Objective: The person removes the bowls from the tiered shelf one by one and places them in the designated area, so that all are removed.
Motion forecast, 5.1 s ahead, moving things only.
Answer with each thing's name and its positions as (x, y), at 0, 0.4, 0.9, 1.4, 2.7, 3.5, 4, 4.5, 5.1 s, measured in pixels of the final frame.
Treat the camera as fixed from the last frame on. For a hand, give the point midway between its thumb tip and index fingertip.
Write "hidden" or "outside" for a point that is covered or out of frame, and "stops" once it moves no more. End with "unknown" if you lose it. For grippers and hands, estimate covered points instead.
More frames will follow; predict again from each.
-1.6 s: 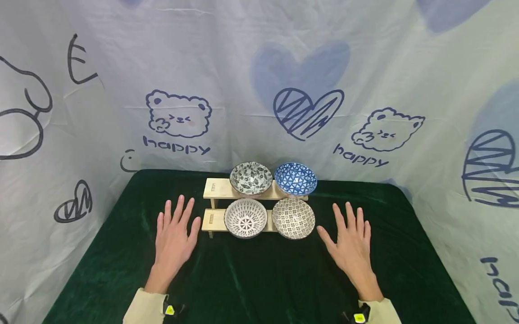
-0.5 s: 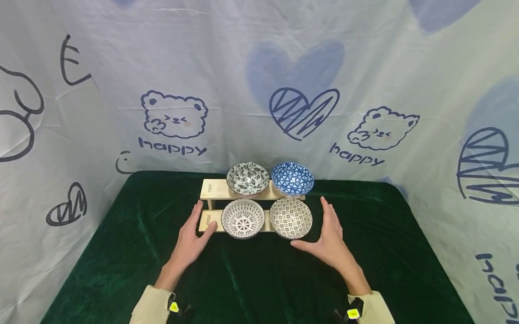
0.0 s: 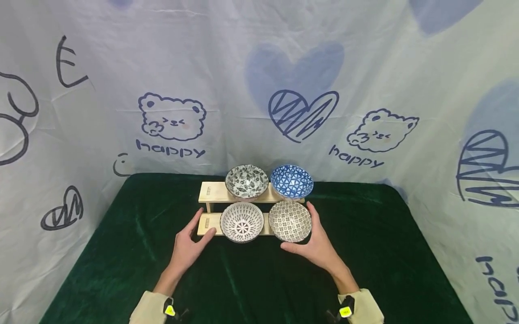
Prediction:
beige lattice-patterned bowl: (289, 221) (289, 222) (289, 223) (289, 224) (288, 224) (313, 222) (340, 217) (330, 213) (326, 205)
right hand: (293, 218) (292, 218) (291, 220) (291, 219) (290, 221) (313, 219) (339, 214) (328, 210) (325, 204)

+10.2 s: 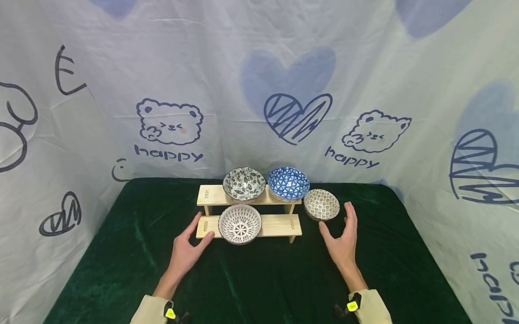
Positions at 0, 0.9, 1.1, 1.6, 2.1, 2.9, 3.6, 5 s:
right hand: (328, 209) (272, 225) (262, 224) (249, 221) stops

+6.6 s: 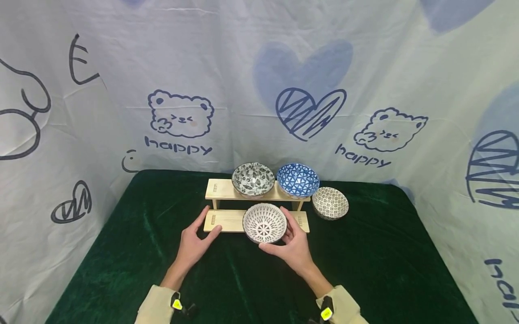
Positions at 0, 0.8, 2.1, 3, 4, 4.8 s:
white bowl with radial pattern: (264, 223) (273, 225) (291, 225) (315, 225) (343, 202) (370, 197)
right hand: (269, 220) (277, 222) (294, 224) (316, 225) (342, 203) (366, 198)

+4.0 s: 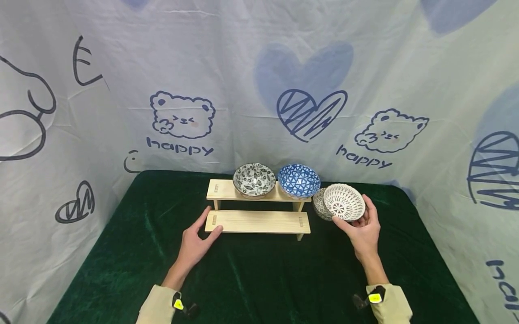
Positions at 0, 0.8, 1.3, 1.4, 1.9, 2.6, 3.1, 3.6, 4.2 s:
white bowl with radial pattern: (344, 202) (370, 198) (367, 206) (367, 206) (371, 206) stops
right hand: (343, 203) (367, 199) (364, 205) (364, 206) (367, 206) (368, 206) (373, 204) (370, 196) (340, 194)

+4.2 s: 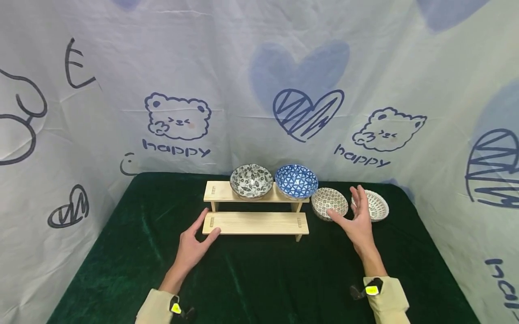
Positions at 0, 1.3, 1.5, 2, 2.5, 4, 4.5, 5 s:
blue patterned bowl: (296, 181) (296, 181) (297, 181) (296, 182) (300, 181) (314, 192) (322, 198) (329, 209)
right hand: (338, 194) (301, 181) (300, 180) (298, 181) (301, 181) (315, 191) (323, 198) (329, 208)

